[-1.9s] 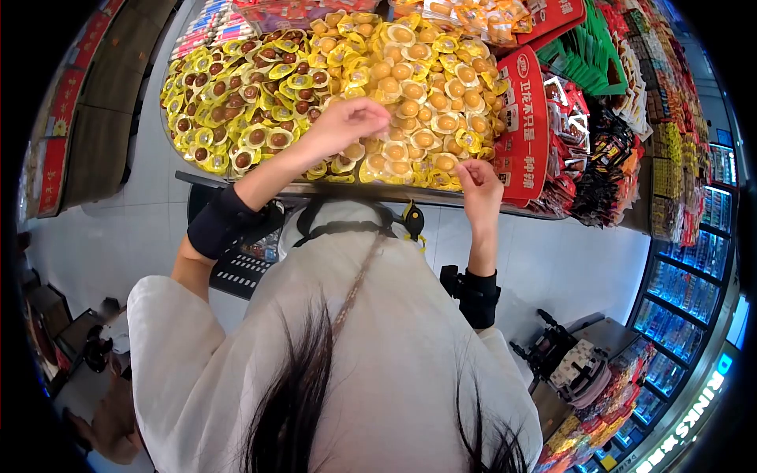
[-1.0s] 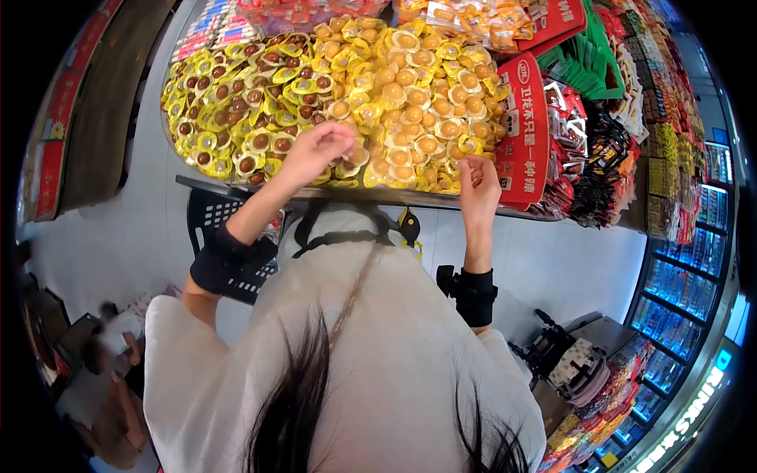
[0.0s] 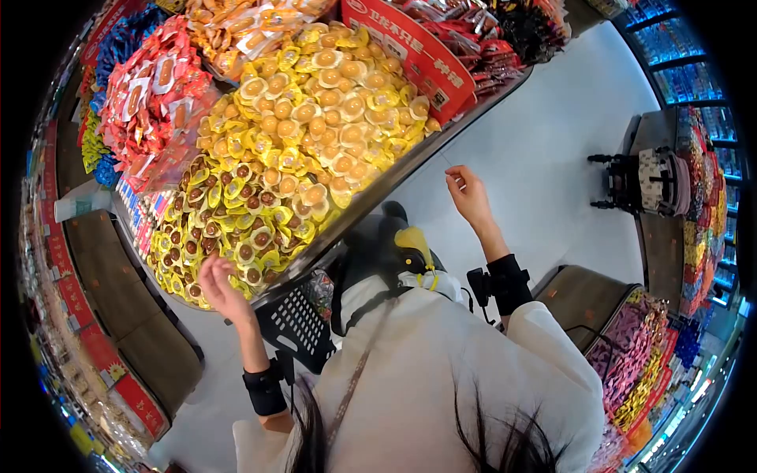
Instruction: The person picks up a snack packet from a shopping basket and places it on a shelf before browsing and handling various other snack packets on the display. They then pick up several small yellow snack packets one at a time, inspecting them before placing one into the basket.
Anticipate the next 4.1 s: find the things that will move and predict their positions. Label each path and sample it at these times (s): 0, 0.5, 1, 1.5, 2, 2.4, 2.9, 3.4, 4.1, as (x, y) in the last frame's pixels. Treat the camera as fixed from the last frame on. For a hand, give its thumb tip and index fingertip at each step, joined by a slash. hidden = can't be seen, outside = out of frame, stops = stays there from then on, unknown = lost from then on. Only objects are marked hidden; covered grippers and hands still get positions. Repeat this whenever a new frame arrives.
left hand: (215, 268)/(215, 259) (360, 257)/(359, 250) (381, 275)/(379, 269) (389, 269)/(387, 265) (386, 260)/(383, 256) (378, 243)/(373, 237) (367, 230)/(358, 224) (354, 221)/(343, 215) (344, 208)/(334, 211)
right hand: (450, 179)/(451, 173) (501, 210)/(500, 206) (524, 232)/(523, 228) (502, 260)/(501, 257) (479, 252)/(477, 251) (467, 242)/(465, 242) (452, 234)/(451, 233) (450, 230)/(448, 229) (444, 227)/(442, 226)

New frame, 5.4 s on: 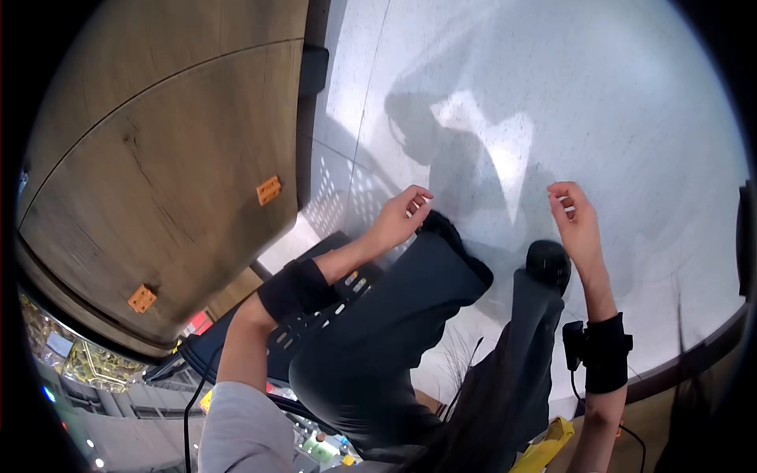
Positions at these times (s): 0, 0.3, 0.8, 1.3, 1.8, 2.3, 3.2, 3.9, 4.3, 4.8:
black wheeled shopping basket: (302, 325) (302, 325) (302, 325) (302, 325) (302, 325) (302, 325) (306, 328) (310, 343) (302, 345) (299, 335)
left hand: (425, 205)/(428, 195) (421, 203)/(423, 193) (374, 226)/(376, 208) (154, 416)/(148, 394) (159, 468)/(154, 457) (150, 431)/(150, 422) (149, 373)/(163, 372) (147, 413)/(157, 399) (146, 444)/(146, 422) (155, 454)/(147, 426)
right hand: (554, 199)/(552, 190) (555, 206)/(553, 196) (582, 285)/(583, 269) unknown

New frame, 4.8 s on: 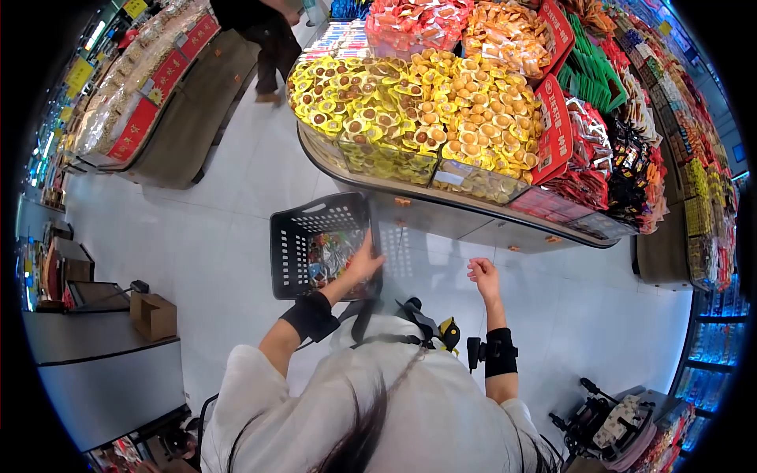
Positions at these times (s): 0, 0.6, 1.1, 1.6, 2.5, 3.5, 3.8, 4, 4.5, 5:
black wheeled shopping basket: (325, 246) (322, 242) (323, 237) (316, 230) (287, 193) (284, 149) (289, 136) (293, 131) (300, 125) (303, 122)
left hand: (381, 258)/(369, 228) (378, 275)/(373, 241) (376, 266)/(367, 249) (359, 264)/(353, 249) (262, 225)/(256, 220) (239, 152)/(235, 153) (239, 136)/(236, 136) (235, 130)/(237, 127) (233, 122)/(238, 117) (236, 119)/(241, 111)
right hand: (473, 263)/(471, 261) (471, 267)/(469, 265) (483, 275)/(480, 273) (476, 278)/(474, 276) (371, 232)/(370, 231) (251, 144)/(252, 144) (242, 131)/(244, 131) (242, 118)/(244, 115) (241, 120)/(248, 117) (244, 115)/(251, 113)

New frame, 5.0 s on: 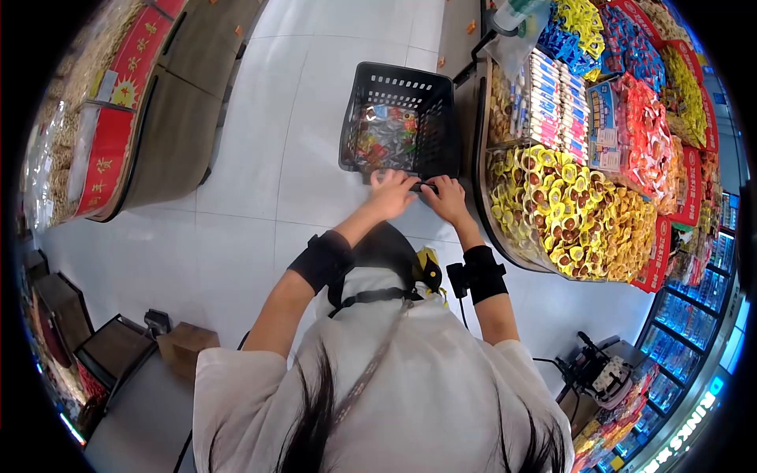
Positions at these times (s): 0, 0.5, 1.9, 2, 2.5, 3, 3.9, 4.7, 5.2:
black wheeled shopping basket: (399, 123) (405, 117) (426, 97) (426, 94) (412, 79) (389, 62) (400, 6) outside outside
left hand: (411, 197)/(417, 181) (416, 198)/(423, 173) (422, 175)/(430, 147) (422, 172)/(431, 145) (420, 160)/(426, 135) (291, 81)/(295, 76) (297, 3)/(301, 6) outside outside
right hand: (424, 191)/(429, 184) (429, 182)/(435, 177) (435, 154)/(441, 150) (435, 152)/(441, 148) (439, 145)/(443, 138) (441, 124)/(447, 120) (427, 46)/(434, 46) (445, 23)/(454, 23) (454, 21)/(462, 20)

